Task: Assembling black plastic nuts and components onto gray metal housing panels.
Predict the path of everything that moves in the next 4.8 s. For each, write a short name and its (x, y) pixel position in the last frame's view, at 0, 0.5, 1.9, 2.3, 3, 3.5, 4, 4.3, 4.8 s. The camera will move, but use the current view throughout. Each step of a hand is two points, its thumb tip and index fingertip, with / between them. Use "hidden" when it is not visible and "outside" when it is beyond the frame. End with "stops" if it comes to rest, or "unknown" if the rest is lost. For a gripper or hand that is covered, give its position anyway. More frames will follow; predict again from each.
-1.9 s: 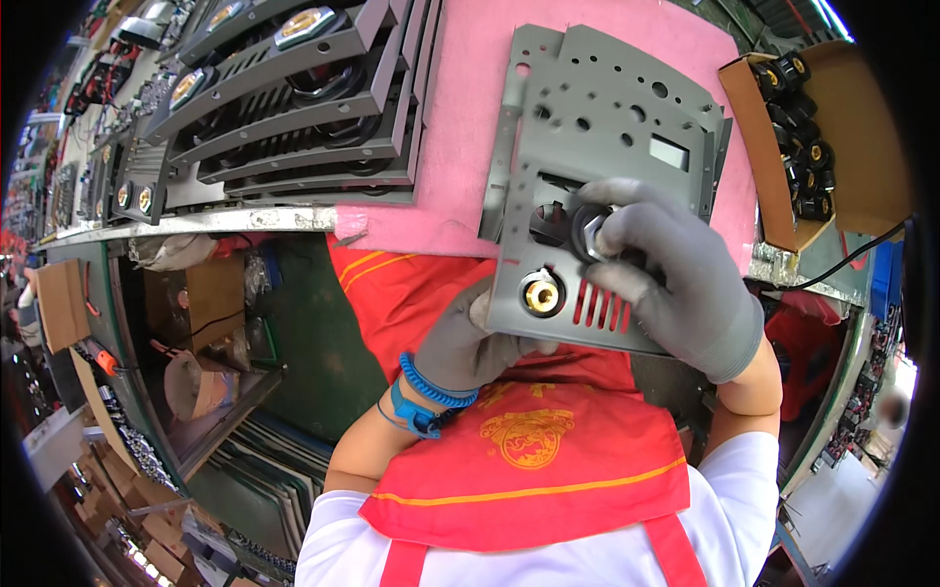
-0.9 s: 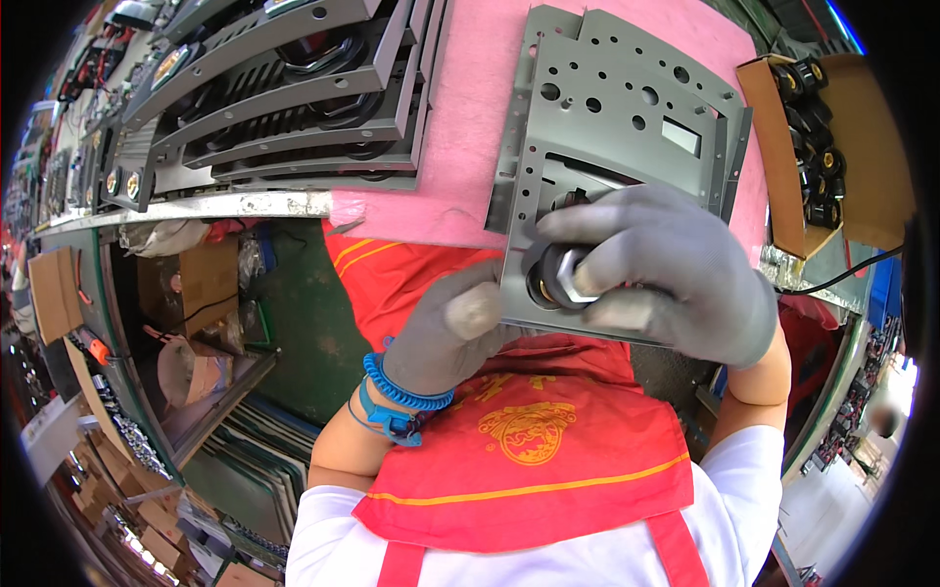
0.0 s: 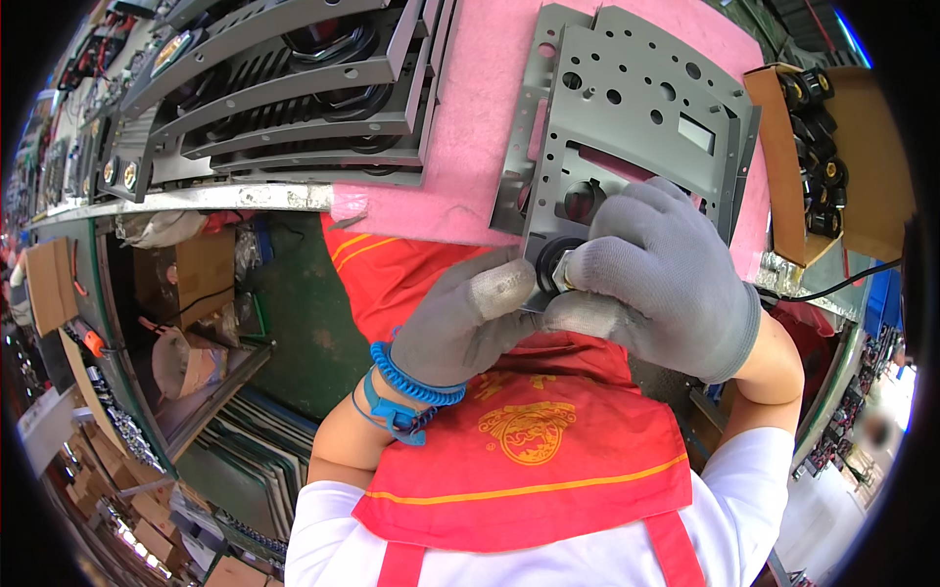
gray metal housing panel: (632, 176) (633, 174) (626, 163) (618, 155) (618, 155) (618, 155) (618, 155) (618, 155) (605, 185)
black socket with brass stud: hidden hidden (509, 255) (552, 257) (552, 257) (552, 257) (552, 257) (552, 257) (492, 270)
hex nut with black collar: (562, 269) (564, 275) (511, 255) (551, 255) (551, 255) (551, 255) (551, 255) (551, 255) (493, 269)
black socket with brass stud: hidden hidden hidden (830, 170) (626, 291) (606, 295) (588, 299) (587, 375) (608, 312)
hex nut with black collar: hidden hidden hidden (830, 182) (658, 290) (646, 305) (634, 320) (702, 226) (624, 203)
left hand: (512, 260)/(579, 247) (517, 254)/(577, 247) (457, 254)/(513, 247) (499, 353)/(476, 305) (621, 367)/(611, 305) (571, 331)/(594, 297) (556, 308)/(611, 275) (540, 368)/(580, 345) (562, 285)/(609, 271)
right hand: (575, 326)/(584, 277) (583, 314)/(585, 262) (829, 177)/(834, 154) (833, 190)/(835, 154) (642, 334)/(653, 244) (650, 437)/(633, 438) (612, 380)/(657, 340) (682, 265)/(714, 238) (626, 242)/(643, 216)

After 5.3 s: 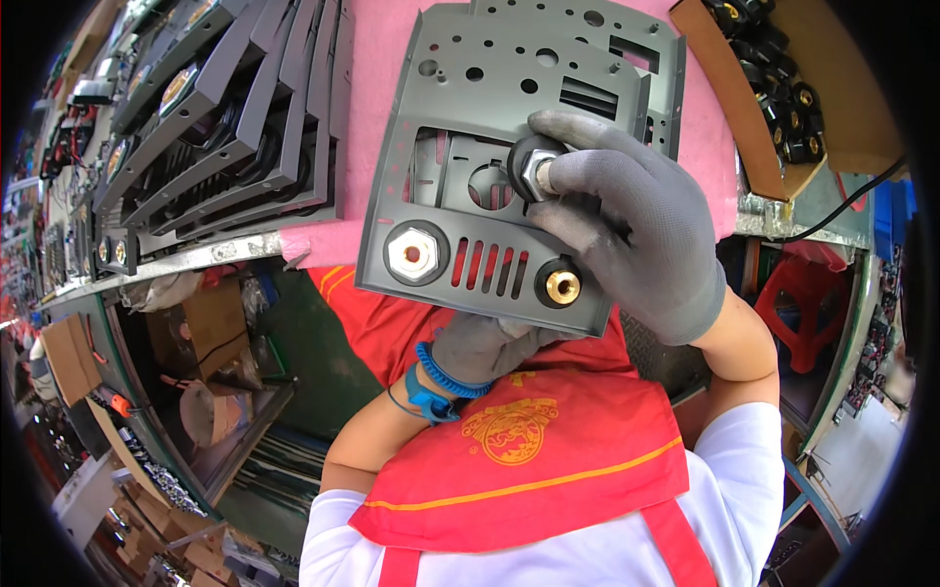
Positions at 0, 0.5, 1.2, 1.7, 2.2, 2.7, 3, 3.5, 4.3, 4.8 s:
gray metal housing panel: (507, 154) (512, 149) (522, 151) (529, 150) (535, 154) (539, 151) (535, 153) (533, 154) (534, 164) (532, 174)
black socket with brass stud: (413, 254) (414, 237) (436, 243) (443, 244) (449, 248) (448, 252) (442, 255) (438, 258) (424, 260) (417, 274)
hex nut with black collar: (414, 252) (417, 237) (437, 242) (444, 242) (450, 248) (449, 251) (443, 254) (440, 255) (428, 259) (421, 273)
black socket with brass stud: (558, 285) (555, 274) (585, 273) (594, 274) (602, 282) (602, 284) (599, 284) (594, 285) (573, 304) (569, 315)
hex nut with black collar: (538, 169) (553, 273) (581, 272) (587, 272) (597, 280) (590, 281) (581, 283) (591, 283) (586, 292) (569, 312)
left hand: (519, 321)/(558, 268) (480, 220)/(547, 199) (510, 266)/(516, 212) (537, 290)/(520, 220) (548, 313)/(535, 236) (530, 314)/(532, 227) (527, 315)/(519, 232) (526, 299)/(522, 231) (513, 241)/(565, 229) (513, 284)/(532, 270)
right hand: (555, 213)/(559, 181) (599, 318)/(585, 271) (610, 315)/(608, 274) (619, 320)/(619, 276) (621, 338)/(648, 272) (609, 360)/(589, 331) (624, 326)/(605, 304) (632, 321)/(635, 250) (624, 286)/(581, 243) (631, 328)/(606, 284)

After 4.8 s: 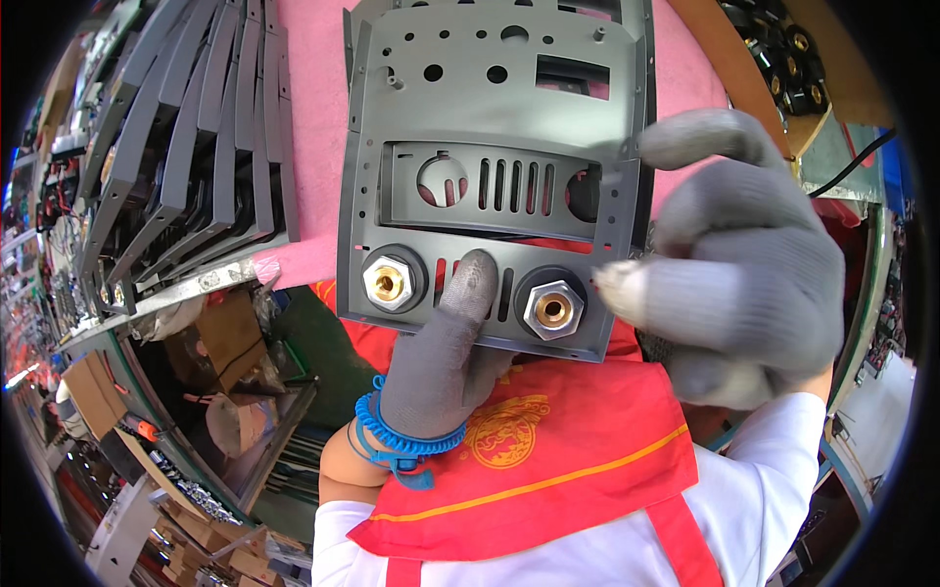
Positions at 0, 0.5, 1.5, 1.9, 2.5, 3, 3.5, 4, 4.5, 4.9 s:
gray metal housing panel: (491, 161) (486, 153) (493, 149) (495, 149) (510, 154) outside (88, 60) (139, 96) stops
gray metal housing panel: (521, 176) (521, 176) (521, 176) (521, 176) (521, 176) (521, 176) (521, 176) (521, 176) (521, 176) (520, 96)
black socket with brass stud: (386, 282) (386, 281) (390, 276) (395, 276) (410, 282) (290, 200) hidden (46, 256) (24, 250) hidden
hex nut with black collar: (391, 280) (389, 278) (393, 273) (398, 273) (413, 280) (279, 203) hidden (48, 258) (25, 252) hidden
black socket with brass stud: (552, 308) (551, 296) (563, 295) (567, 294) (572, 305) (404, 247) (53, 149) (55, 166) (58, 181) hidden
hex nut with black collar: (552, 305) (545, 296) (546, 277) (539, 294) (557, 309) (336, 236) (55, 154) (57, 170) (59, 184) hidden
left hand: (483, 284)/(511, 262) (472, 255)/(530, 259) (502, 334)/(490, 256) (504, 335)/(500, 250) (527, 330)/(524, 257) (457, 189)/(494, 158) (19, 335)/(56, 281) (66, 206)/(80, 155) (125, 312)/(87, 271) (505, 252)/(525, 232)
right hand: (601, 338)/(558, 296) (591, 343)/(562, 298) (590, 330)/(567, 298) (584, 359)/(537, 291) (594, 348)/(562, 296) (545, 313)/(504, 267) unknown

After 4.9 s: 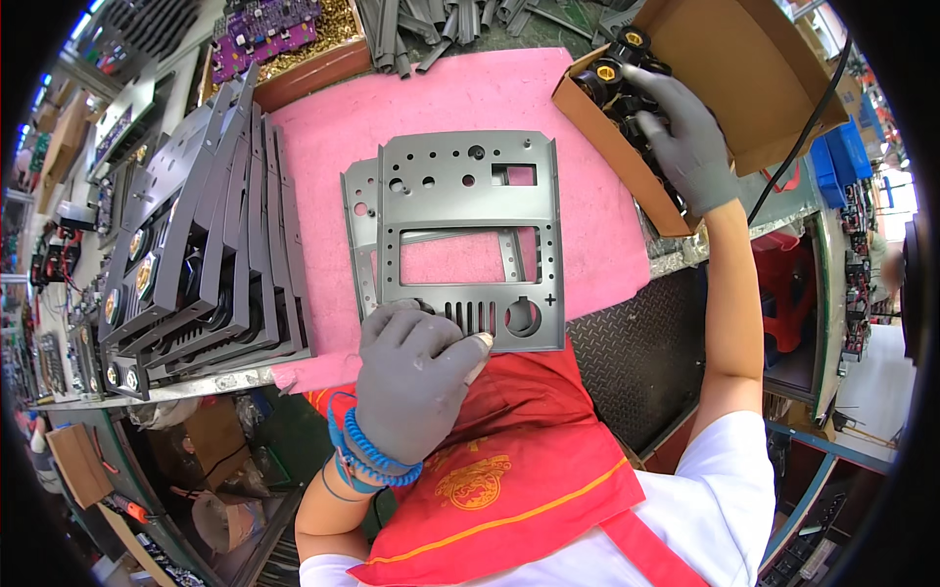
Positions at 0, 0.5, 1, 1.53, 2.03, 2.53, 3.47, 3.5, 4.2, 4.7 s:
gray metal housing panel: (470, 242) (447, 263) (448, 255) (448, 255) (448, 255) (448, 255) (448, 255) (448, 255) (451, 292) (447, 298)
black socket with brass stud: hidden (609, 95) (482, 315) (422, 386) (424, 380) (394, 411) (403, 408) (403, 407) (443, 381) (440, 390)
hex nut with black collar: hidden hidden (512, 315) (446, 383) (429, 403) (414, 420) (418, 418) (423, 408) (457, 335) (456, 345)
left hand: (468, 357)/(480, 342) (452, 378)/(455, 365) (505, 379)/(463, 335) (419, 416)/(404, 394) (408, 407)/(428, 374) (360, 444)/(397, 387) (373, 421)/(416, 398) (371, 422)/(416, 401) (404, 391)/(452, 364) (384, 389)/(458, 365)
right hand: (648, 110)/(637, 75) (619, 106)/(608, 67) (520, 326)/(482, 266) (453, 428)/(436, 361) (460, 504)/(428, 504) (450, 323)/(457, 295) (429, 428)/(422, 406) (428, 421)/(425, 395) (477, 363)/(470, 337) (478, 368)/(466, 341)

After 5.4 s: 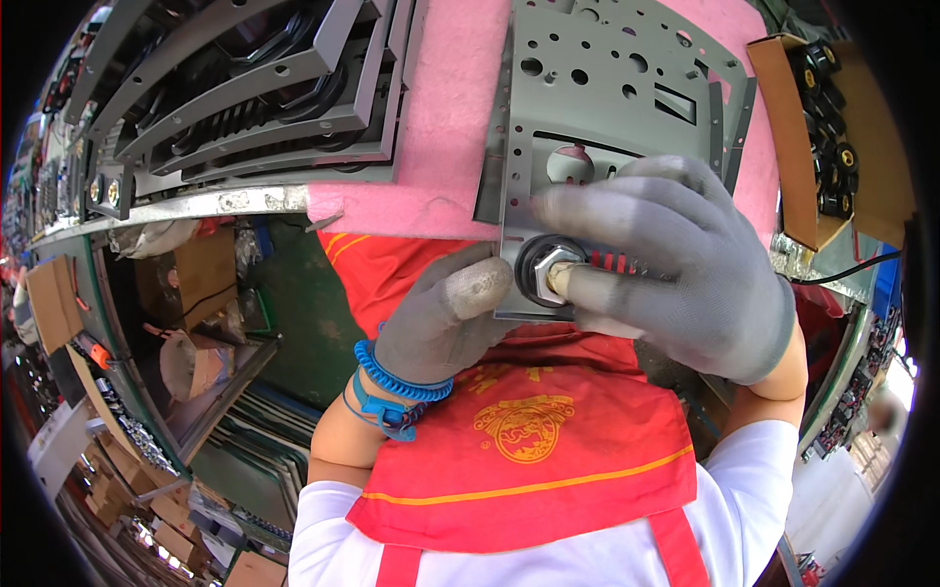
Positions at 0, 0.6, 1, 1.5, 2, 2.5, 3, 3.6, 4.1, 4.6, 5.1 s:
gray metal housing panel: (609, 158) (613, 154) (610, 151) (618, 154) stops
black socket with brass stud: (552, 274) (562, 278) (556, 274) (560, 275) (565, 276) (556, 272) (563, 270) (572, 267) stops
left hand: (489, 259)/(562, 240) (495, 257)/(567, 245) (490, 250)/(569, 241) (493, 265)/(562, 250) (504, 265)/(570, 247) (504, 261)/(565, 231) (515, 260)/(572, 232) (513, 258)/(579, 243) (513, 260)/(578, 248) (506, 254)/(575, 234) (505, 247)/(583, 240)
right hand: (598, 309)/(580, 268) (601, 309)/(587, 285) (607, 306)/(586, 277) (596, 300)/(590, 285) (595, 306)/(580, 270) (602, 310)/(579, 284) (614, 318)/(584, 294) (610, 310)/(591, 269) (605, 309)/(601, 286) (598, 319)/(594, 279) (596, 337)/(612, 256)

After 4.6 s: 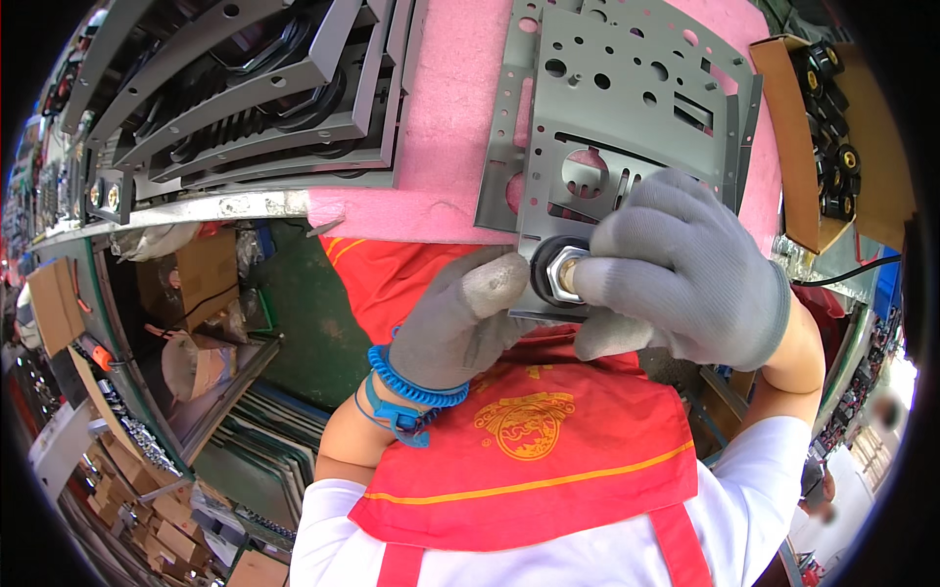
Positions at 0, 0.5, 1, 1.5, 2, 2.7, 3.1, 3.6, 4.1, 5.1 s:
gray metal housing panel: (627, 154) (624, 155) (614, 154) (624, 136) (633, 132) (633, 132) (633, 132) (633, 132) (631, 135) (615, 160)
black socket with brass stud: (568, 273) (573, 275) (557, 247) (538, 216) (548, 210) (548, 210) (548, 210) (548, 210) (522, 203) (494, 226)
hex nut with black collar: (561, 271) (569, 274) (554, 245) (537, 214) (546, 208) (546, 208) (546, 208) (546, 208) (521, 202) (495, 226)
black socket with brass stud: hidden hidden hidden hidden (838, 62) (587, 293) (574, 302) (559, 311) (601, 291) (638, 296)
hex nut with black collar: hidden hidden hidden hidden (850, 84) (625, 300) (610, 312) (592, 325) (701, 152) (629, 294)
left hand: (507, 261)/(576, 239) (506, 254)/(584, 244) (495, 271)/(558, 236) (493, 235)/(494, 230) (469, 232)/(431, 183) (566, 343)/(549, 293) (552, 345)/(572, 296) (538, 316)/(591, 284) (564, 292)/(602, 275) (578, 268)/(624, 232)
right hand: (599, 324)/(595, 285) (597, 344)/(614, 262) (599, 316)/(576, 303) (824, 76)/(835, 51) unknown

